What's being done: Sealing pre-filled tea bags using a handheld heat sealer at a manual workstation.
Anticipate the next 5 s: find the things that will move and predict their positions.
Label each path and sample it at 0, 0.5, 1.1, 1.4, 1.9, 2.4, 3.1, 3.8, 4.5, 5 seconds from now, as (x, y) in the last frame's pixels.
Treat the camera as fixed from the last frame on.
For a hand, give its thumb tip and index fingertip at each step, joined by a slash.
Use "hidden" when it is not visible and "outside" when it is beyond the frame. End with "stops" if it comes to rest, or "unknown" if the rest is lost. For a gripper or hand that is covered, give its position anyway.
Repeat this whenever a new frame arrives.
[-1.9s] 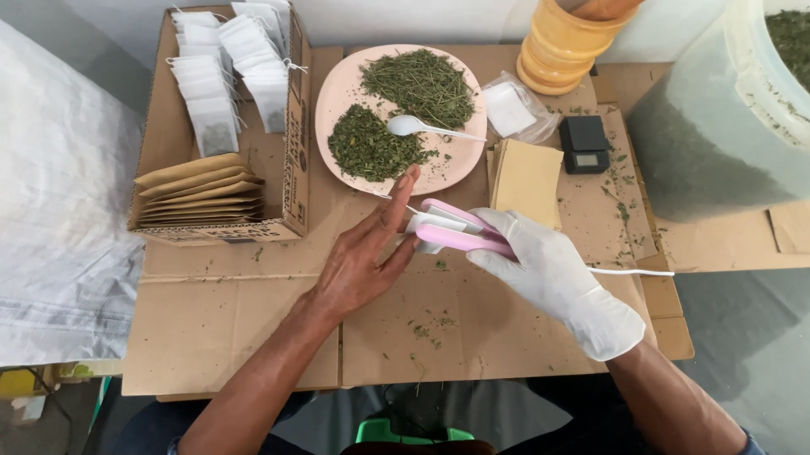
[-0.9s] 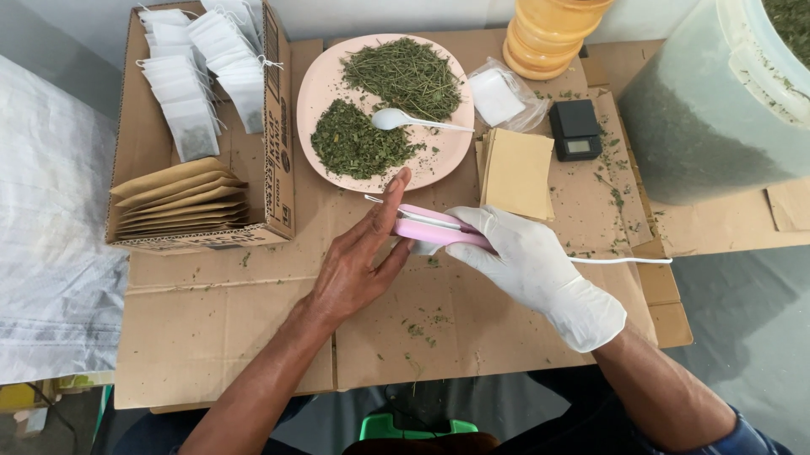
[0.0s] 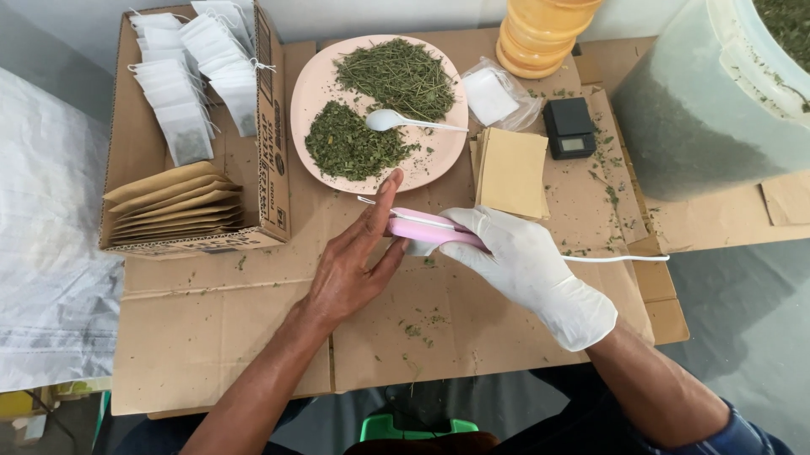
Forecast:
pink handheld heat sealer: (439, 230) (437, 226) (441, 220) (439, 220) (438, 221) (439, 222) (444, 217) (449, 213) (441, 219) (440, 219)
left hand: (404, 243)/(393, 181) (402, 238)/(383, 175) (409, 229)/(383, 162) (408, 231)/(381, 163) (407, 231)/(372, 160) (413, 239)/(376, 159) (400, 232)/(372, 162) (399, 230)/(398, 194) (417, 238)/(390, 171) (416, 237)/(389, 170)
right hand: (444, 247)/(445, 216) (444, 239)/(445, 213) (446, 232)/(447, 207) (447, 233)/(449, 209) (443, 233)/(444, 209) (443, 234)/(445, 210) (448, 228)/(453, 201) (451, 224)/(456, 199) (443, 223)/(436, 227) (445, 222)/(440, 220)

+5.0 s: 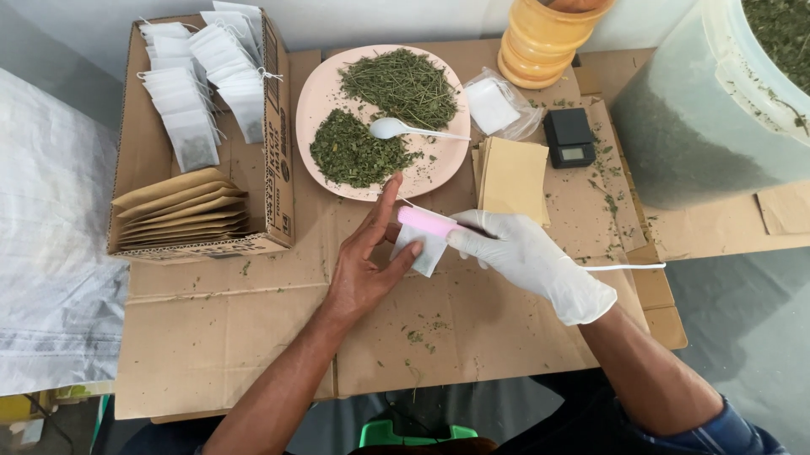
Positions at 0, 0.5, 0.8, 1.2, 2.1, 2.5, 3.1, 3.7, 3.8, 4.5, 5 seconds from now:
right hand: (448, 229)/(442, 228) (448, 235)/(451, 212) (448, 239)/(449, 216) (446, 243)/(448, 220) (448, 242)/(448, 221) (450, 238)/(448, 223) (449, 239)/(444, 231) (449, 234)/(447, 223) (449, 238)/(450, 218) stops

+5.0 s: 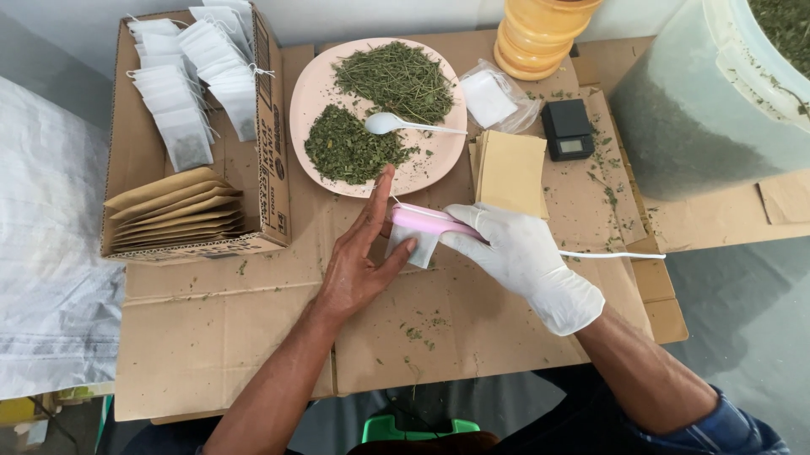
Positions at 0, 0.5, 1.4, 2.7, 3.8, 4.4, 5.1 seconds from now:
pink handheld heat sealer: (440, 224) (441, 223) (441, 223) (448, 224) (449, 268) (465, 276) (465, 276)
white filled tea bag: (414, 244) (414, 243) (412, 243) (411, 236) (359, 203) (359, 209) (359, 211)
left hand: (415, 241)/(388, 175) (414, 241)/(387, 174) (412, 241)/(385, 173) (410, 240)/(381, 174) (353, 209)/(299, 148) (361, 212)/(308, 150) (360, 208)/(309, 148)
right hand: (448, 235)/(447, 209) (447, 234)/(447, 210) (446, 233)/(448, 208) (447, 234)/(450, 207) (451, 282)/(453, 240) (515, 218)/(518, 179) (521, 211)/(519, 202)

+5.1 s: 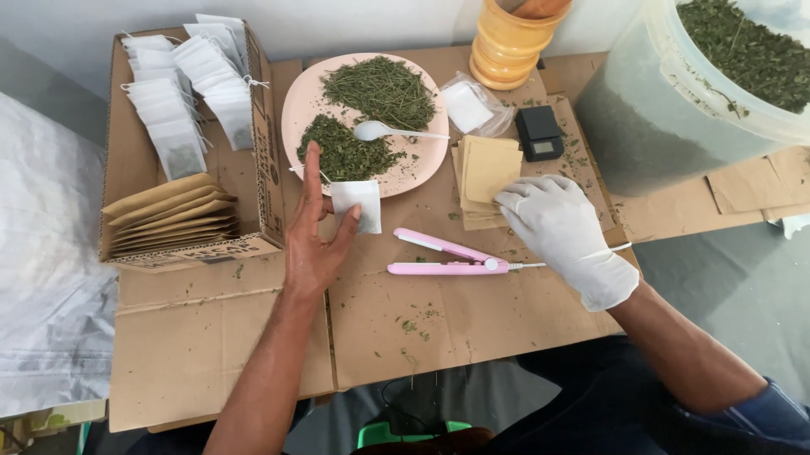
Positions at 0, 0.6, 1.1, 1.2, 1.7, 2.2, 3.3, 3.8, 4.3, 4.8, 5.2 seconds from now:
white filled tea bag: (356, 206) (359, 207) (366, 210) (368, 211) (412, 245) (409, 240) (472, 198) (441, 220) (437, 243) (434, 262) (436, 260)
brown kraft paper envelope: (491, 171) (500, 177) (498, 159) (503, 154) (433, 222) (415, 256) (383, 185) (418, 213) (404, 237) (388, 253) (397, 236)
left hand: (355, 204)/(309, 148) (358, 206)/(314, 149) (364, 212)/(325, 152) (368, 211)/(326, 152) (407, 246)/(373, 166) (406, 243)/(382, 168) (395, 232)/(354, 178) (446, 264)/(457, 265) (401, 244)/(397, 196) (392, 242)/(392, 203) (409, 241)/(416, 220)
right hand: (502, 207)/(500, 199) (509, 206)/(512, 201) (528, 174)/(525, 168) (537, 160)/(528, 153) (446, 211)/(438, 195) (437, 206)/(418, 212) (491, 191)/(467, 194) (444, 207)/(439, 222) (440, 225)/(435, 221) (431, 240)/(423, 237) (429, 232)/(434, 235)

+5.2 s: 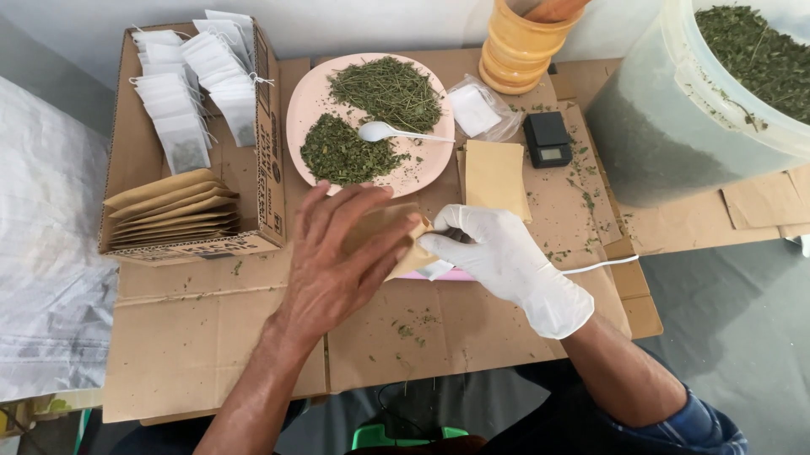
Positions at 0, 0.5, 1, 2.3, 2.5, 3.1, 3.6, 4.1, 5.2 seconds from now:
white filled tea bag: (435, 268) (437, 276) hidden (453, 289) (446, 279) (451, 296) (448, 291) (443, 297) (466, 219)
brown kraft paper envelope: (395, 243) (403, 262) (409, 278) (435, 256) (438, 246) (438, 253) (438, 259) (425, 265) (384, 239)
left hand: (407, 248)/(415, 227) (408, 251)/(419, 242) (416, 257)/(420, 255) (415, 252)/(438, 240) (404, 267)/(419, 250) (426, 295)/(429, 264) (436, 289)/(443, 247) (431, 310)/(440, 219) (389, 277)/(381, 191)
right hand: (429, 239)/(434, 242) (425, 248)/(431, 260) (425, 252)/(425, 256) (440, 261)/(458, 256) (446, 248)/(460, 247) (452, 260)/(458, 263) (454, 258)/(448, 255) (440, 270)/(434, 276) (474, 201)/(473, 190)

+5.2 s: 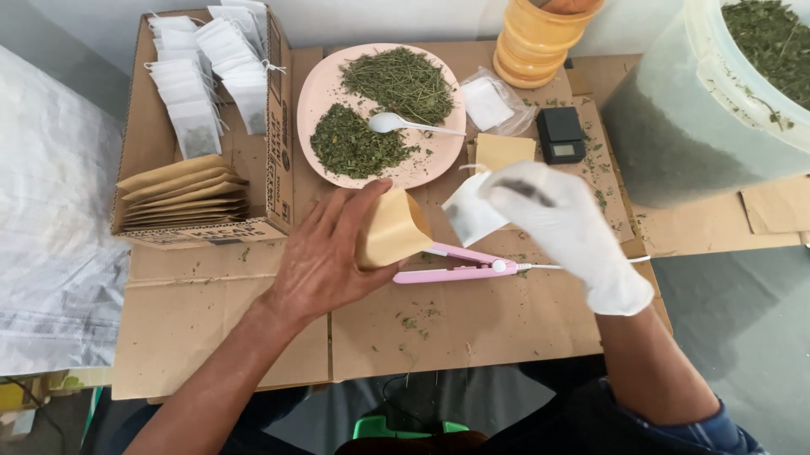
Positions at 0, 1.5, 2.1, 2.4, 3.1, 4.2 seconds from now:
white filled tea bag: (475, 210) (447, 206) (444, 199) (439, 206) (438, 225) (442, 225)
brown kraft paper envelope: (391, 229) (413, 226) (423, 216) (420, 218) (418, 231) (418, 230)
left hand: (395, 267)/(390, 180) (425, 265)/(402, 182) (432, 238)/(413, 179) (433, 232)/(409, 187) (439, 241)/(406, 201) (431, 241)/(408, 197)
right hand: (484, 192)/(482, 181) (459, 215)/(455, 152) (459, 212)/(455, 195) (451, 214)/(444, 199) (448, 222)/(449, 161) (457, 223)/(443, 214)

